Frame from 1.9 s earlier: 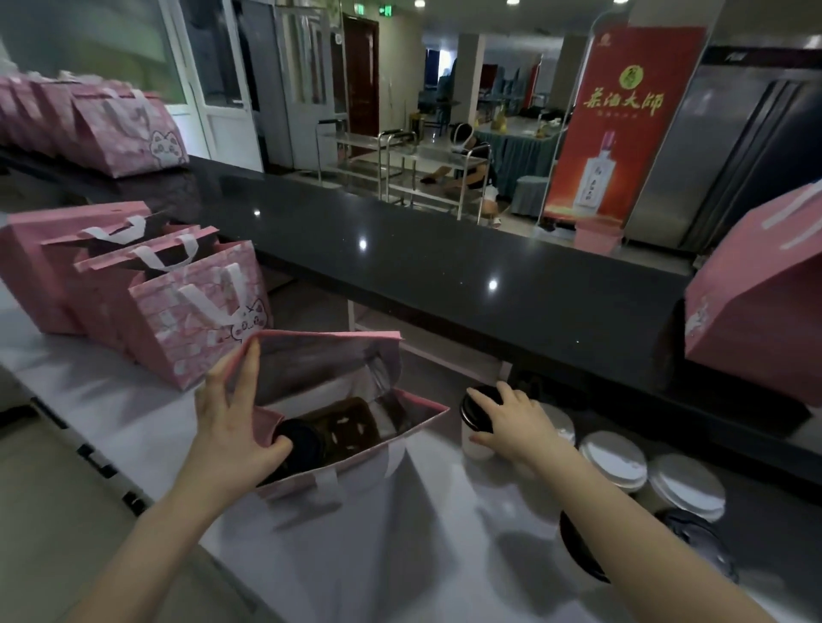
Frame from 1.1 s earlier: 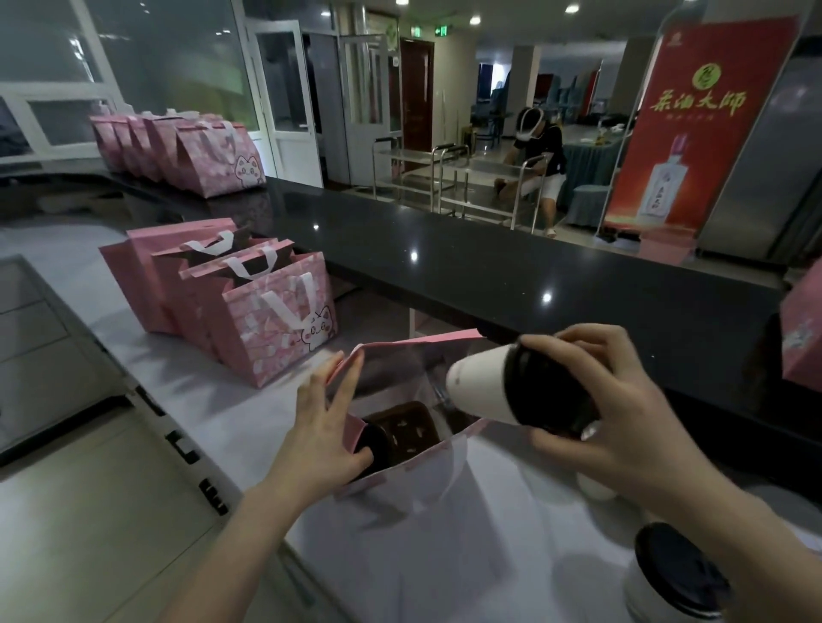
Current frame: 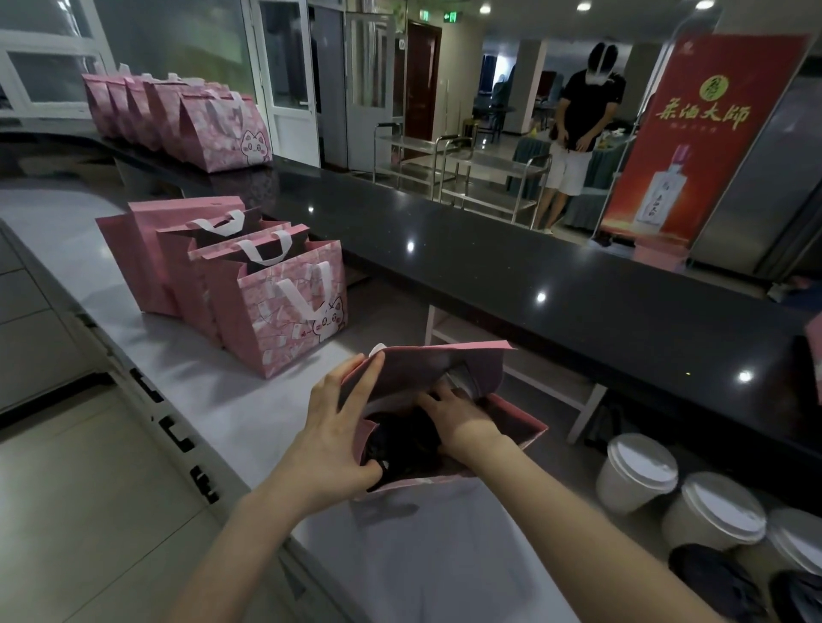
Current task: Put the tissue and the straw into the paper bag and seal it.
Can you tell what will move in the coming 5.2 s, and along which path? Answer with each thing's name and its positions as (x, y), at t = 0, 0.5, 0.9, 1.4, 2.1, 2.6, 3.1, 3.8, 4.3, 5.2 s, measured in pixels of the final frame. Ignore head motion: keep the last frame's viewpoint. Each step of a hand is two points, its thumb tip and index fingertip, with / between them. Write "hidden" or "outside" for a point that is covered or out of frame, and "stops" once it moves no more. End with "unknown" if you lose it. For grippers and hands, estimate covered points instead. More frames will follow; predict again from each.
pink paper bag with cat print: (437, 417) (433, 414) (418, 412) (470, 473) (438, 452) (438, 452) (438, 452) (438, 452) (438, 452) (489, 514)
white cup with black lid: (424, 430) (418, 415) (420, 416) (420, 416) hidden hidden hidden hidden hidden hidden
folded white tissue: hidden hidden hidden hidden outside outside outside outside (746, 526) (495, 473)
left hand: (375, 463)/(379, 355) (376, 416)/(357, 326) (388, 394)/(351, 308) (419, 443)/(409, 370) outside outside outside outside (561, 488)/(568, 460) (487, 526)/(447, 403)
right hand: (441, 439)/(414, 397) (417, 423)/(399, 380) (439, 431)/(435, 423) (554, 476)/(548, 472) outside outside outside outside (768, 504)/(778, 494) (517, 444)/(502, 417)

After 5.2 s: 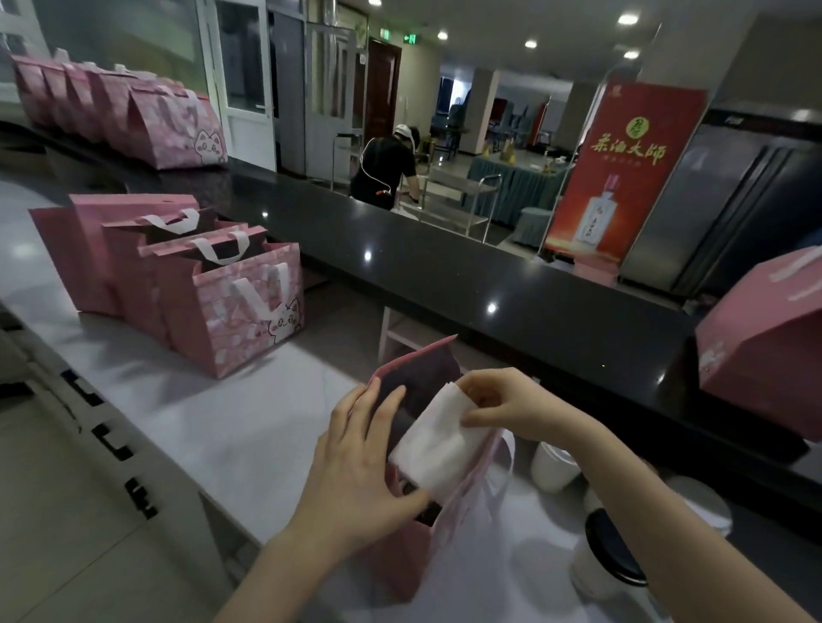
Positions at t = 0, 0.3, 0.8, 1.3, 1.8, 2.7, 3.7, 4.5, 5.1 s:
pink paper bag with cat print: (437, 495) (440, 490) (423, 476) (357, 433) (357, 433) (357, 433) (357, 433) (357, 433) (408, 474)
folded white tissue: (439, 443) (433, 461) (443, 460) stops
wrapped black straw: hidden hidden hidden hidden outside outside outside (586, 477) (436, 416)
left hand: (431, 488)/(399, 384) (435, 497)/(406, 384) (465, 456)/(442, 386) outside outside outside outside (604, 488)/(605, 466) (434, 472)/(397, 405)
right hand: (459, 421)/(447, 398) (446, 440)/(431, 410) (493, 421)/(488, 405) outside outside outside outside (609, 478)/(605, 471) (456, 398)/(446, 392)

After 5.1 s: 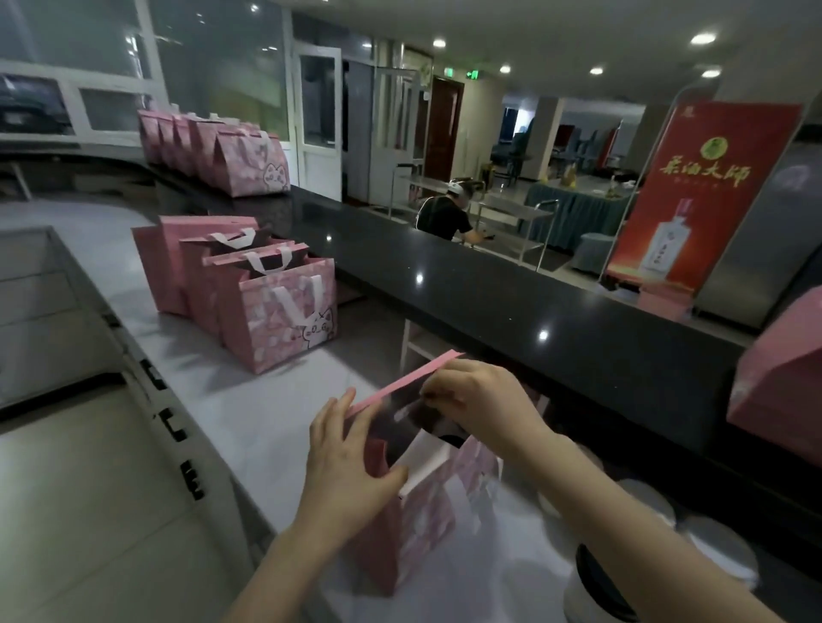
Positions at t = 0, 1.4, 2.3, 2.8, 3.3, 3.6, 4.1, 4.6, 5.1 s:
pink paper bag with cat print: (424, 488) (421, 474) (444, 488) (445, 482) (443, 482) (445, 485) (445, 485) (446, 494) (445, 482)
left hand: (406, 463)/(382, 399) (366, 425)/(376, 351) (381, 375)/(384, 369) (374, 364)/(384, 360) (378, 373)/(380, 367) (380, 375)/(388, 368) (408, 380)/(408, 379) (427, 397)/(424, 395) (372, 379)/(371, 375)
right hand: (430, 395)/(422, 389) (466, 415)/(444, 347) (476, 420)/(481, 412) (484, 420)/(489, 410) (482, 417)/(485, 410) (489, 415)/(485, 405) (459, 404)/(464, 403) (429, 396)/(432, 393) (438, 392)/(442, 376)

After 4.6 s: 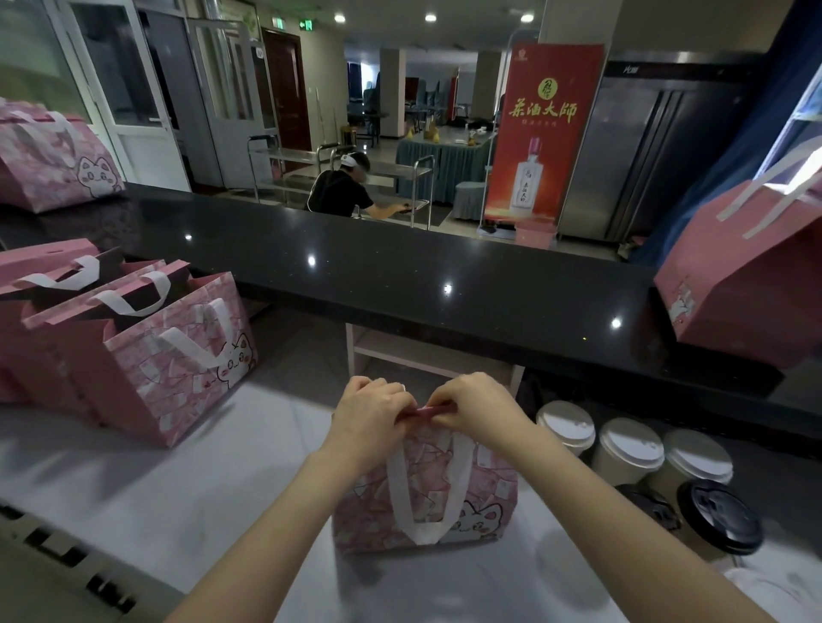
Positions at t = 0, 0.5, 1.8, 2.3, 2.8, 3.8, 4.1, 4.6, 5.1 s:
pink paper bag with cat print: (426, 482) (415, 471) (379, 453) (419, 444) (565, 302) (615, 268) (617, 260) stops
left hand: (421, 415)/(415, 413) (350, 416)/(346, 412) (351, 558)/(321, 486) (407, 589)/(357, 512) (557, 438)/(530, 337) (597, 308)/(585, 243) (600, 301)/(587, 239) (510, 349)/(508, 325) (227, 394)/(223, 368)
right hand: (424, 414)/(423, 408) (431, 404)/(427, 384) (381, 570)/(411, 491) (448, 589)/(477, 506) (605, 437)/(650, 356) (638, 321)/(678, 270) (638, 313)/(676, 269) (564, 343)/(567, 321) (288, 389)/(286, 367)

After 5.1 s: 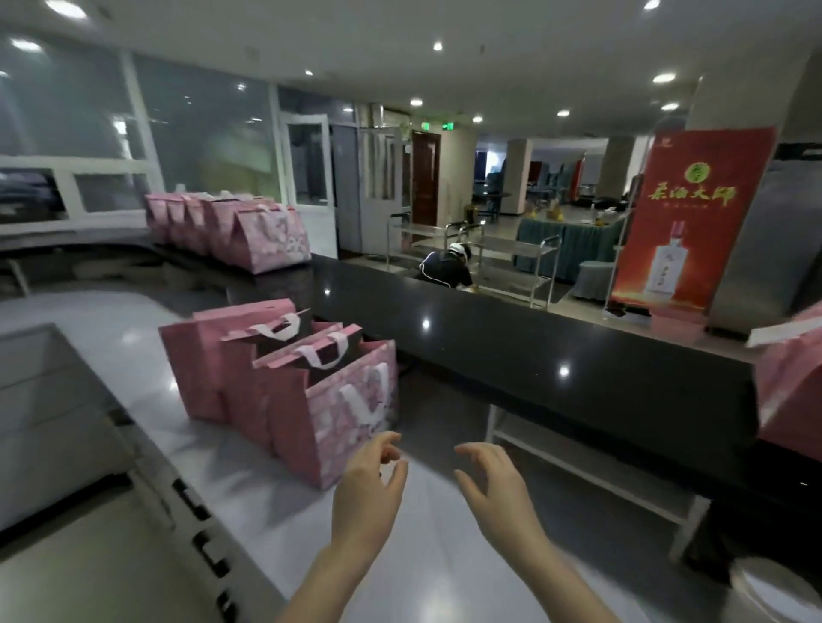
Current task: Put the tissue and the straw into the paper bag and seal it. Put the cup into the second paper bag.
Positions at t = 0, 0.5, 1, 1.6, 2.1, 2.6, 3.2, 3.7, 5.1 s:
pink paper bag with cat print: (331, 409) (338, 409) (349, 422) (494, 540) (609, 605) (593, 584) (622, 596) outside outside
left hand: (402, 462)/(402, 436) (286, 391)/(283, 365) (318, 390)/(318, 366) (478, 517)/(463, 463) (649, 598)/(603, 510) (594, 574)/(593, 540) outside/(639, 553) outside/(723, 606) outside/(619, 534)
right hand: (454, 469)/(453, 447) (294, 399)/(317, 365) (334, 419)/(333, 412) (528, 596)/(519, 578) outside outside outside outside outside/(584, 618)

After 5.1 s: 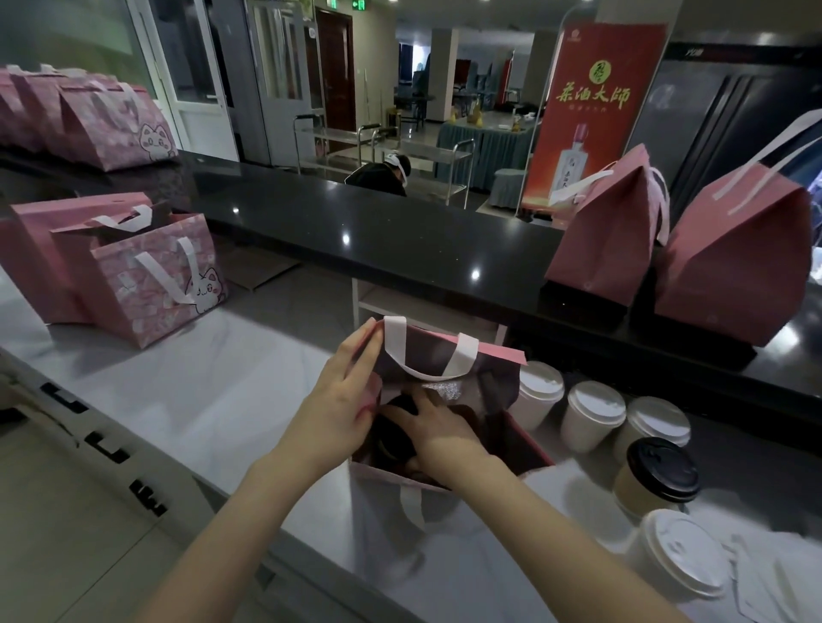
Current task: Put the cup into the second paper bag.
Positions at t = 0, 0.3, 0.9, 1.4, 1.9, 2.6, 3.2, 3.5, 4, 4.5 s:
pink paper bag with cat print: (443, 411) (432, 397) (413, 371) (430, 385) (458, 414) (448, 419) (433, 407) (433, 399) (422, 371) (411, 355)
white cup with black lid: (396, 430) (389, 421) (388, 404) (401, 419) stops
white cup with white lid: (676, 557) (676, 557) (676, 557) (676, 557) (677, 564) (598, 454) (452, 410) (446, 412) (431, 392) (421, 382)
left hand: (370, 399)/(378, 324) (346, 410)/(375, 311) (353, 384)/(375, 292) (395, 395)/(402, 316) (415, 448)/(428, 362) (390, 415)/(404, 326) (381, 402)/(395, 307) (375, 399)/(389, 305) (364, 387)/(383, 293) (352, 366)/(373, 285)
right hand: (409, 456)/(383, 403) (404, 436)/(373, 396) (387, 405)/(369, 382) (471, 424)/(464, 403) (665, 580)/(664, 509) (596, 502)/(591, 396) (459, 430)/(439, 380) (457, 433)/(436, 381) (447, 410)/(425, 368) (432, 398)/(412, 359)

